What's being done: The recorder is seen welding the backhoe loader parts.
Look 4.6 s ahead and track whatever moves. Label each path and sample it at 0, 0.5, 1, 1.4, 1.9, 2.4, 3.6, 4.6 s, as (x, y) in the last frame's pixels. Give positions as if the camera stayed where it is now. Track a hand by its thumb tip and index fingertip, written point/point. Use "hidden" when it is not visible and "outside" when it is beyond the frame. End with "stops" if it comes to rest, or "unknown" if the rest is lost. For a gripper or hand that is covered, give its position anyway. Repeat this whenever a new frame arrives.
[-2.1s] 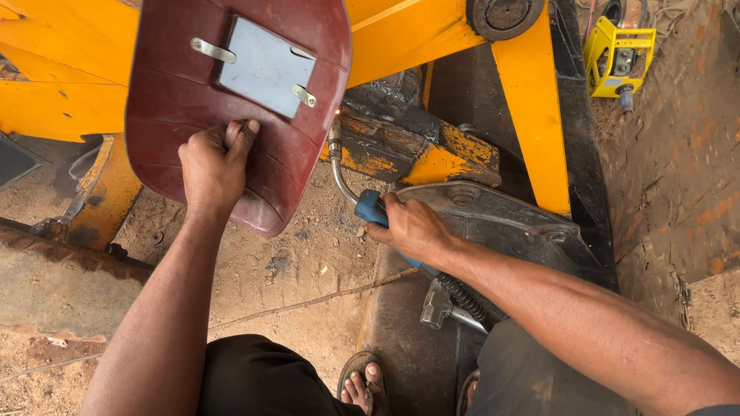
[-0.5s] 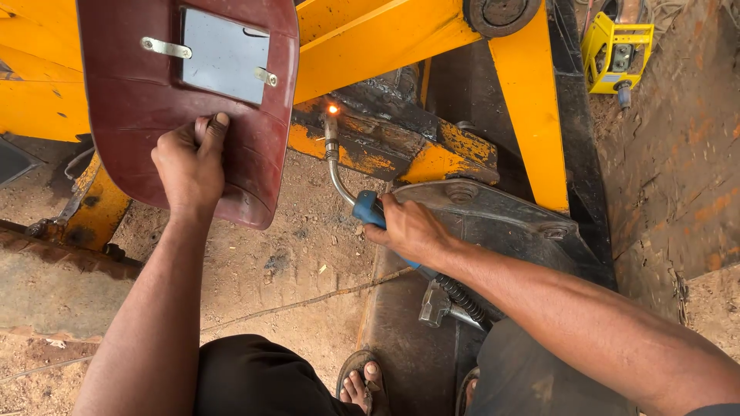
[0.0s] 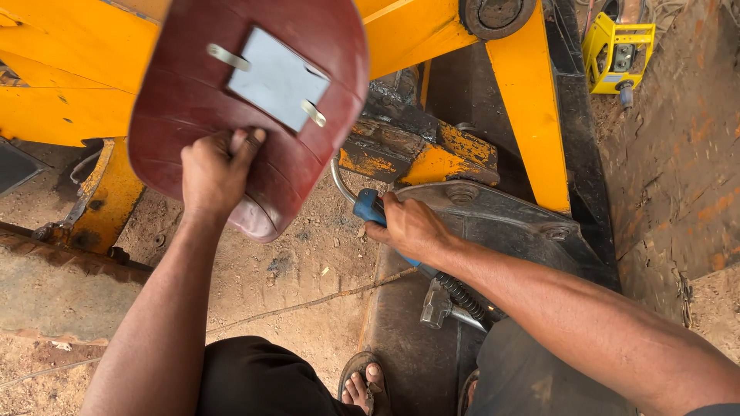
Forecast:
dark red handheld welding shield: (251, 104) (298, 121) (296, 121) (206, 91) (233, 95) (306, 124) (217, 93) (300, 120)
left hand: (259, 132)/(247, 149) (297, 153)/(274, 160) (294, 152)/(274, 156) (232, 114)/(226, 148) (250, 120)/(241, 145) (305, 155)/(282, 162) (240, 118)/(230, 147) (300, 150)/(278, 159)

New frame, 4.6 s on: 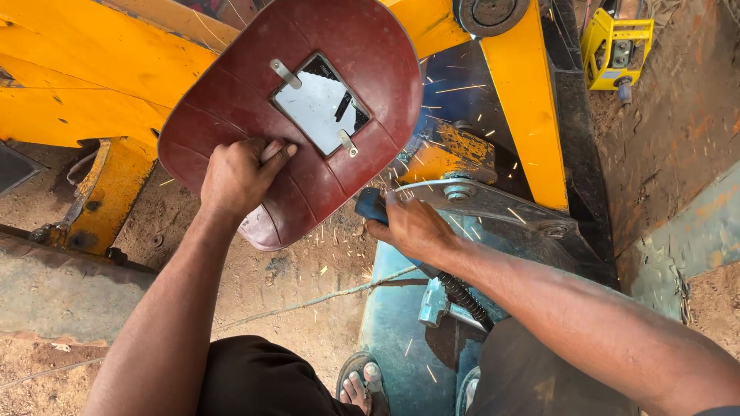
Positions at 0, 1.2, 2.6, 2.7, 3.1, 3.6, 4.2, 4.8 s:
dark red handheld welding shield: (294, 120) (265, 109) (210, 96) (220, 97) (286, 119) (181, 92) (286, 121) (302, 132)
left hand: (294, 150)/(273, 159) (266, 138)/(254, 152) (233, 119)/(227, 154) (240, 120)/(234, 145) (285, 150)/(268, 162) (216, 114)/(219, 149) (287, 148)/(268, 147) (299, 160)/(281, 163)

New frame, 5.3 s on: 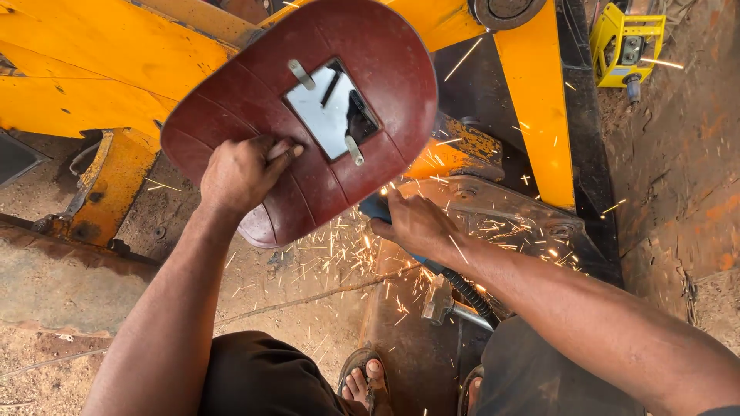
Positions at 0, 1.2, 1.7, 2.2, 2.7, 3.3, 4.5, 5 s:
dark red handheld welding shield: (302, 121) (304, 121) (307, 127) (300, 122) (206, 90) (247, 98) (305, 133) (291, 125)
left hand: (300, 151)/(279, 153) (300, 151)/(281, 156) (302, 157)/(284, 156) (297, 152)/(278, 153) (232, 112)/(220, 141) (258, 125)/(248, 140) (298, 159)/(283, 156) (287, 151)/(271, 149)
right hand: (373, 225)/(395, 209) (375, 224)/(394, 209) (372, 228)/(391, 207) (372, 226)/(389, 200) (375, 228)/(391, 208) (375, 229)/(392, 212) (368, 226)/(389, 220) (368, 226)/(383, 200)

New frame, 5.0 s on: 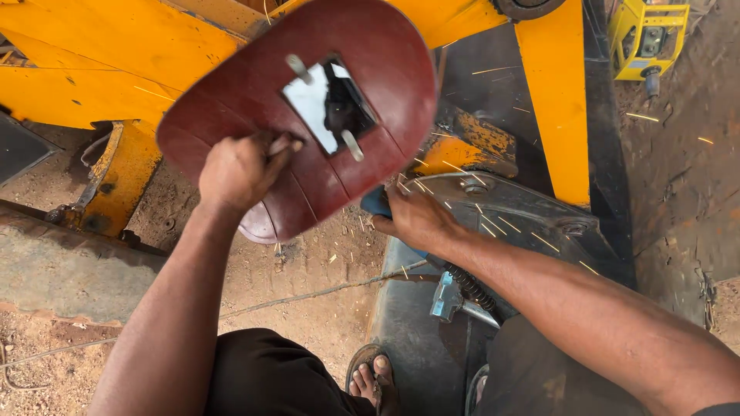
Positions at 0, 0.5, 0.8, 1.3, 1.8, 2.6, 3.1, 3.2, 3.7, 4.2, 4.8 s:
dark red handheld welding shield: (301, 119) (206, 89) (207, 86) (215, 89) (299, 121) (311, 139) (286, 116) (252, 94) (158, 76) (201, 85) (227, 87)
blue-handled MIG welding torch: (377, 203) (377, 206) (379, 205) (379, 203) (377, 205) (383, 216) (377, 203) (376, 209) (353, 210) (357, 206) (362, 201)
left hand: (297, 146)/(280, 143) (232, 114)/(219, 140) (234, 110)/(222, 139) (236, 114)/(232, 136) (294, 150)/(276, 148) (299, 163)/(282, 161) (281, 141)/(261, 139) (245, 122)/(237, 134) (198, 94)/(199, 130) (220, 111)/(218, 135) (240, 115)/(232, 136)
right hand: (378, 222)/(393, 196) (382, 226)/(395, 200) (382, 225)/(399, 208) (382, 224)/(397, 205) (384, 222)/(392, 213) (377, 227)/(381, 203) (380, 225)/(396, 203) (378, 228)/(390, 201) (349, 225)/(357, 217) (356, 223)/(378, 208) (361, 216)/(383, 203)

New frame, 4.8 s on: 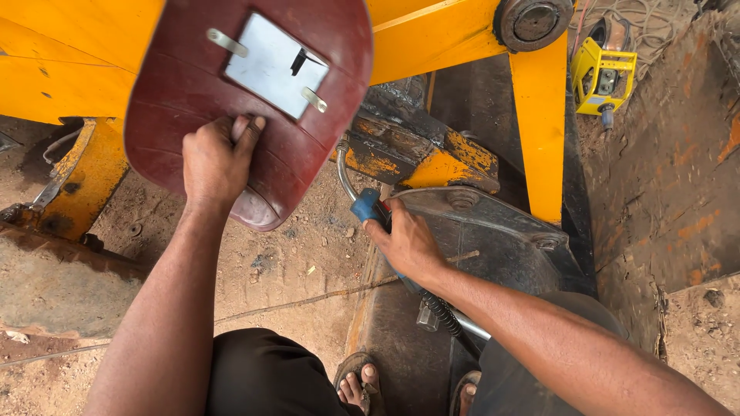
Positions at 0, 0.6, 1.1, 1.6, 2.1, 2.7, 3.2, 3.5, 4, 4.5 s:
dark red handheld welding shield: (249, 92) (311, 119) (308, 119) (240, 87) (257, 95) (310, 120) (292, 107) (216, 83) (249, 91) (325, 124)
left hand: (260, 120)/(247, 139) (306, 147)/(287, 149) (303, 148)/(282, 151) (252, 111)/(241, 132) (266, 122)/(254, 133) (306, 149)/(283, 153) (292, 136)/(271, 135) (240, 107)/(236, 137) (261, 117)/(253, 133) (318, 151)/(297, 152)
right hand: (368, 224)/(387, 212) (369, 223)/(387, 211) (367, 222)/(385, 211) (365, 225)/(381, 209) (370, 225)/(384, 217) (366, 224)/(382, 216) (365, 223)/(379, 212) (366, 230)/(376, 215) (368, 226)/(379, 218) (365, 222)/(377, 201)

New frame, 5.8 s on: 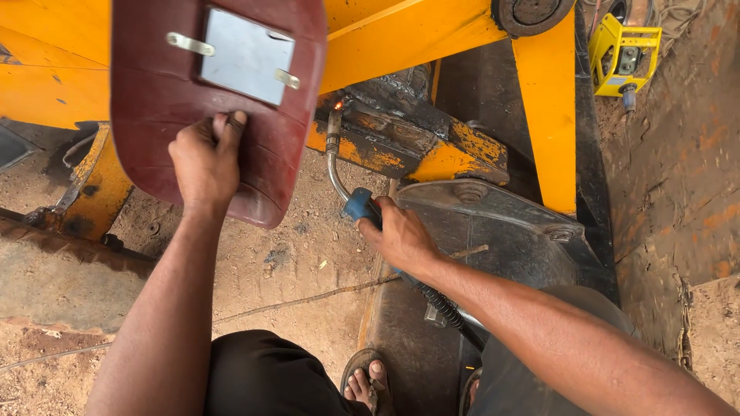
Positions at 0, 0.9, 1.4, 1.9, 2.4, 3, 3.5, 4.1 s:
dark red handheld welding shield: (217, 88) (310, 125) (258, 93) (199, 90) (292, 115) (307, 123) (254, 96) (215, 92)
left hand: (240, 114)/(237, 134) (305, 154)/(285, 157) (262, 120)/(246, 133) (229, 114)/(223, 147) (291, 144)/(273, 146) (303, 153)/(282, 158) (261, 119)/(252, 129) (237, 116)/(235, 146)
right hand: (366, 224)/(377, 211) (362, 222)/(374, 202) (362, 225)/(375, 202) (365, 226)/(375, 208) (362, 223)/(374, 212) (360, 219)/(370, 197) (358, 224)/(371, 200) (363, 224)/(374, 210)

